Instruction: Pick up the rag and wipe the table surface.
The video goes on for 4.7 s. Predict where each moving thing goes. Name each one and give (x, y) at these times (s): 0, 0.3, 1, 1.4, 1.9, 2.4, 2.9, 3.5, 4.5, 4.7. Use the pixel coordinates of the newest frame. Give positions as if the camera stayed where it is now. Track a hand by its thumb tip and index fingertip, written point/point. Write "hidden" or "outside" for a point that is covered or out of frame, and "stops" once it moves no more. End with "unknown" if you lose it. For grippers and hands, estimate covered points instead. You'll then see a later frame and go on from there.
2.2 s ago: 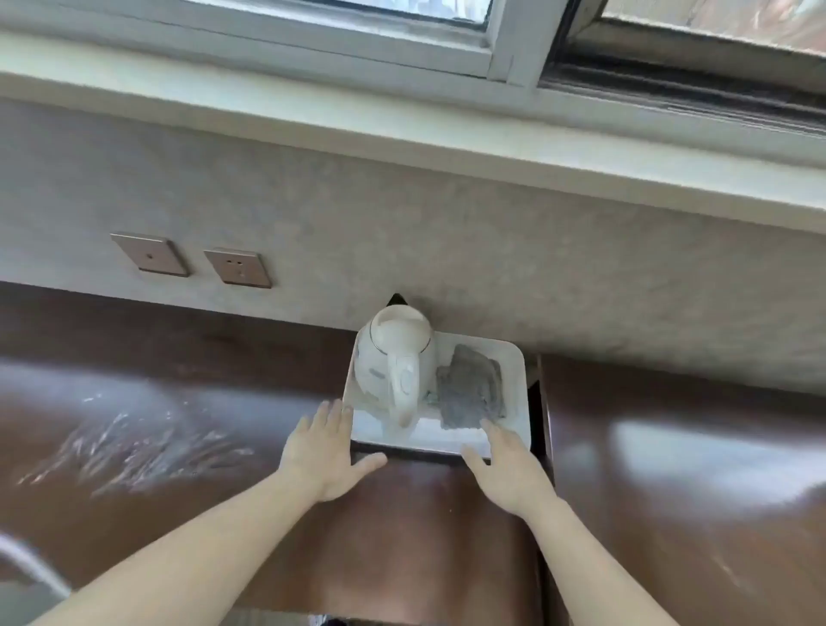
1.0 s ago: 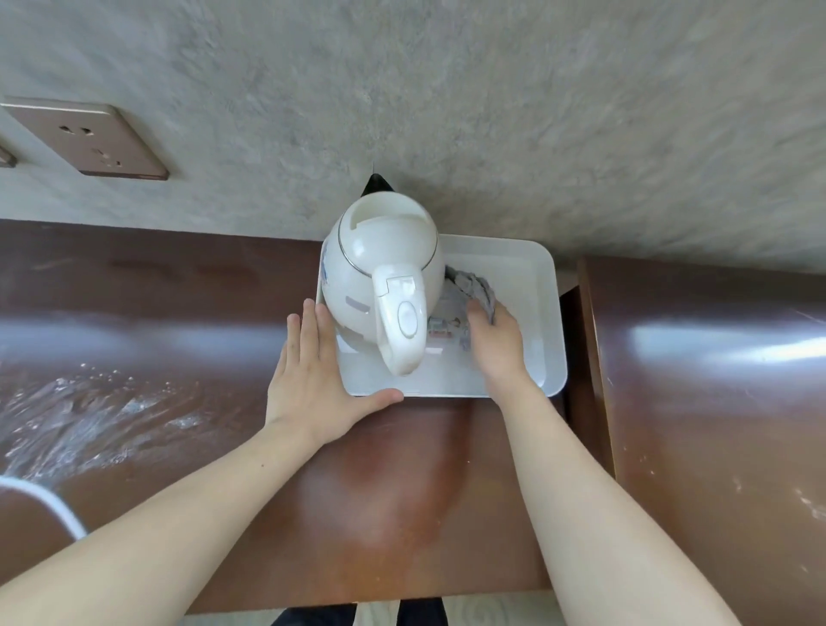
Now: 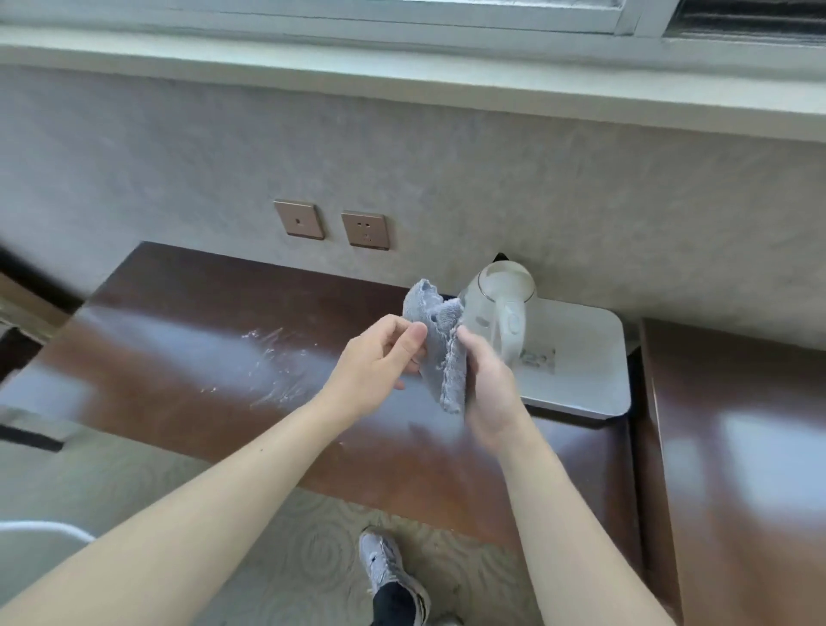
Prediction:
small gray rag: (436, 338) (345, 404) (170, 404) (294, 357) (273, 402) (253, 421) (258, 374) (263, 343) (312, 299) (270, 310)
left hand: (421, 325)/(420, 346) (346, 380)/(333, 396) (172, 379)/(189, 387) (183, 379)/(190, 352) (206, 354)/(208, 330) stops
right hand: (456, 329)/(423, 329) (358, 393)/(331, 387) (194, 392)/(207, 397) (314, 354)/(306, 350) (275, 425)/(294, 407) (250, 428)/(292, 406) (247, 377)/(278, 349) (244, 346)/(269, 320) (295, 291)/(316, 281) (251, 310)/(268, 293)

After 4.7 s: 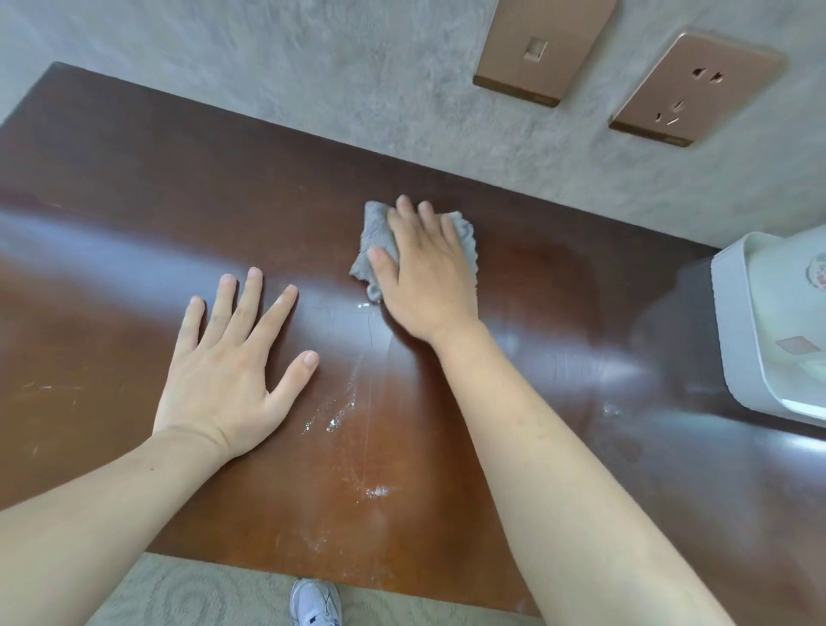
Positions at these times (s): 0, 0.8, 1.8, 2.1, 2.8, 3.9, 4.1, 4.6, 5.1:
small gray rag: (414, 250) (472, 216) (380, 203) (385, 300) (358, 262) (431, 432) (393, 513) (395, 270) (348, 510)
left hand: (307, 346)/(286, 292) (295, 355)/(283, 294) (294, 355)/(280, 296) (297, 355)/(283, 295) (297, 356)/(280, 294) (300, 346)/(271, 277) (302, 350)/(269, 278) (303, 347)/(271, 278) (273, 336)/(254, 279)
right hand: (377, 248)/(394, 211) (447, 193)/(470, 181) (346, 197)/(378, 163) (371, 299)/(361, 261) (327, 271)/(323, 229) (439, 420)/(407, 414) (355, 531)/(370, 450) (364, 272)/(384, 226) (305, 529)/(338, 448)

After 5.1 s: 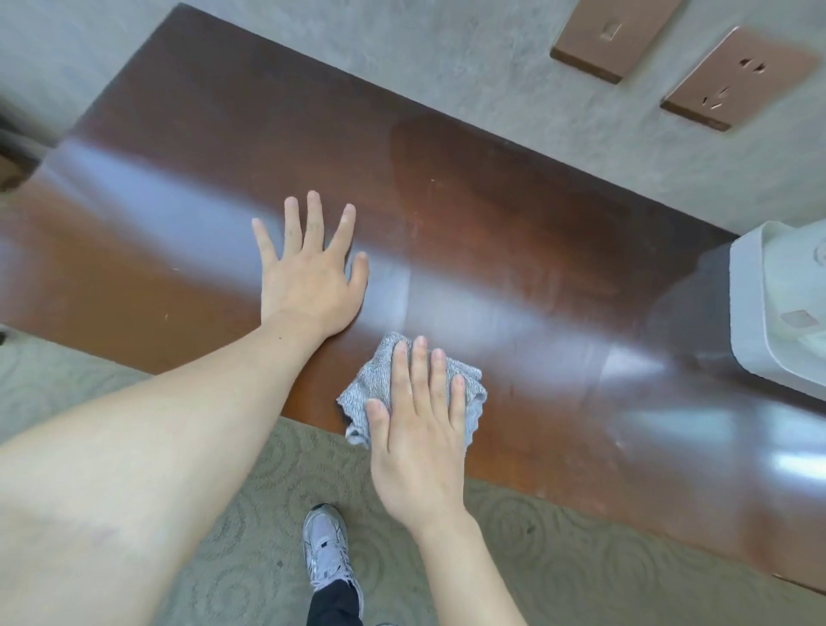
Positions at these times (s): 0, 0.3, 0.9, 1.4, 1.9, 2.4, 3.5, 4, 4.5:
small gray rag: (412, 391) (446, 234) (424, 334) (466, 190) (463, 230) (425, 221) (447, 228) (473, 393) (578, 405)
left hand: (355, 252)/(340, 205) (360, 251)/(347, 208) (367, 250)/(348, 205) (366, 253)/(348, 208) (366, 254)/(345, 211) (366, 253)/(346, 207) (366, 253)/(346, 207) (354, 245)/(338, 224) (539, 314)/(518, 272)
right hand: (379, 399)/(405, 345) (422, 230)/(450, 195) (396, 342)/(404, 294) (443, 179)/(463, 152) (444, 230)/(453, 202) (401, 224)/(408, 188) (425, 226)/(446, 190) (444, 401)/(466, 348) (556, 408)/(577, 366)

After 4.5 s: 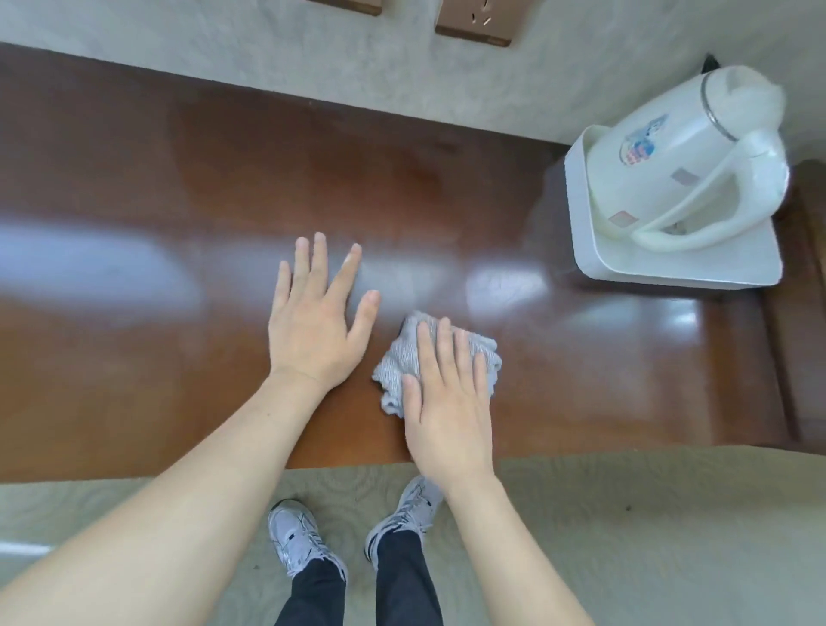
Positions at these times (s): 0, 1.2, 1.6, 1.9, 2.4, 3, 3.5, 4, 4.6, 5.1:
small gray rag: (436, 364) (517, 233) (477, 237) (498, 229) (488, 180) (529, 171) (522, 217) (510, 351) (504, 187) (471, 388)
left hand: (369, 290)/(350, 247) (422, 286)/(400, 241) (417, 290)/(394, 248) (419, 288)/(395, 248) (420, 288)/(398, 248) (416, 289)/(398, 246) (418, 287)/(398, 243) (416, 290)/(397, 244) (418, 286)/(397, 241) (421, 283)/(401, 237)
right hand: (415, 374)/(429, 326) (495, 242)/(512, 206) (453, 249)/(468, 208) (478, 234)/(486, 199) (466, 178)/(489, 148) (522, 178)/(534, 150) (506, 227)/(510, 193) (490, 366)/(503, 327) (483, 197)/(496, 164) (439, 397)/(468, 357)

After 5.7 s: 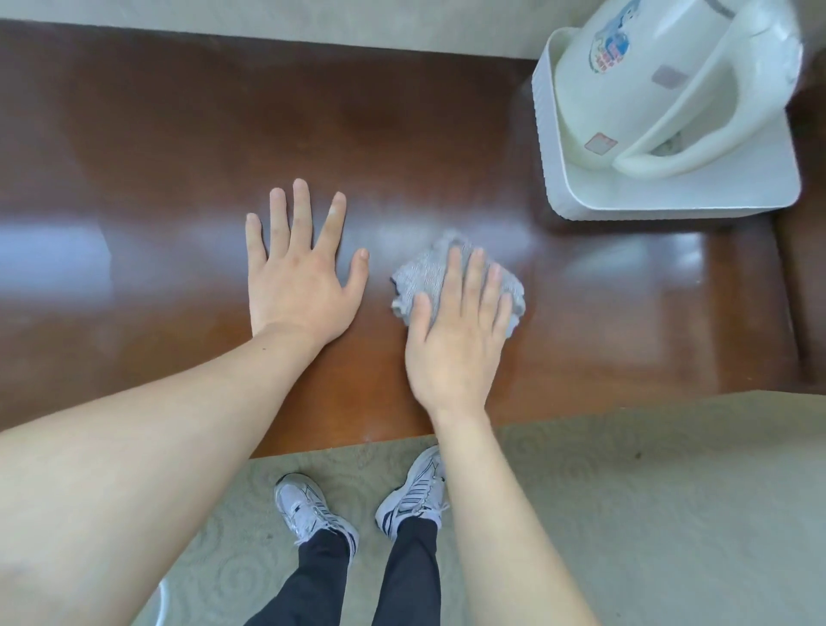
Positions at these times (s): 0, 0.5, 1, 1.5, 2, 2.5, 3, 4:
small gray rag: (458, 287) (480, 237) (450, 300) (464, 117) (379, 81) (227, 88) (471, 160) (457, 350)
left hand: (357, 249)/(331, 194) (360, 245)/(334, 191) (357, 247)/(331, 192) (362, 249)/(335, 199) (359, 252)/(332, 201) (349, 263)/(334, 208) (356, 250)/(330, 200) (358, 245)/(332, 190)
right hand: (428, 301)/(466, 257) (449, 242)/(485, 206) (421, 316)/(451, 267) (436, 122)/(462, 80) (358, 90)/(368, 43) (198, 102)/(194, 50) (457, 178)/(467, 136) (434, 374)/(445, 321)

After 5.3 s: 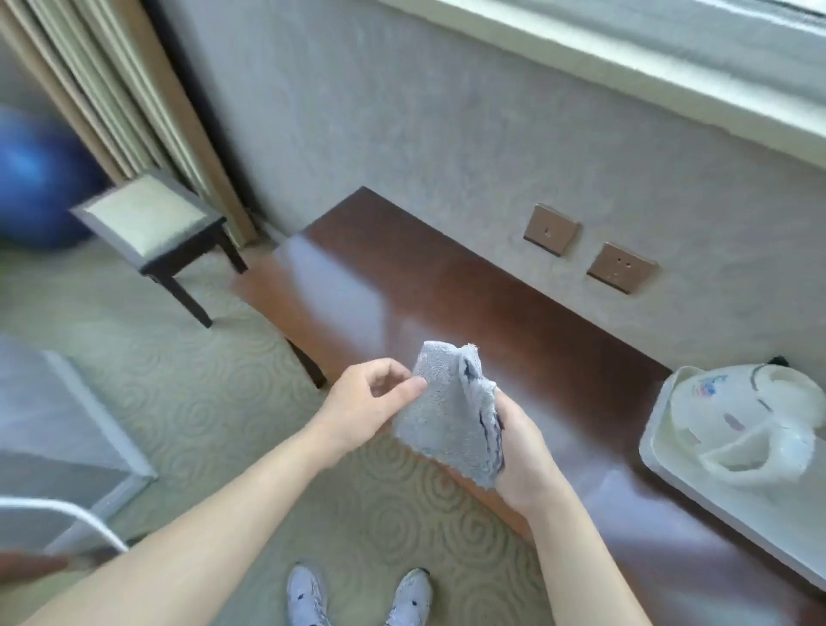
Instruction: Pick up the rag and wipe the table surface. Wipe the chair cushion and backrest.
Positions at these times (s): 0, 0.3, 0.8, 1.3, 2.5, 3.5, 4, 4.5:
small gray rag: (449, 413) (186, 494) hidden hidden outside outside outside outside
left hand: (422, 385)/(413, 394) (124, 484)/(128, 488) unknown
right hand: (464, 385)/(437, 388) (219, 447)/(202, 447) unknown

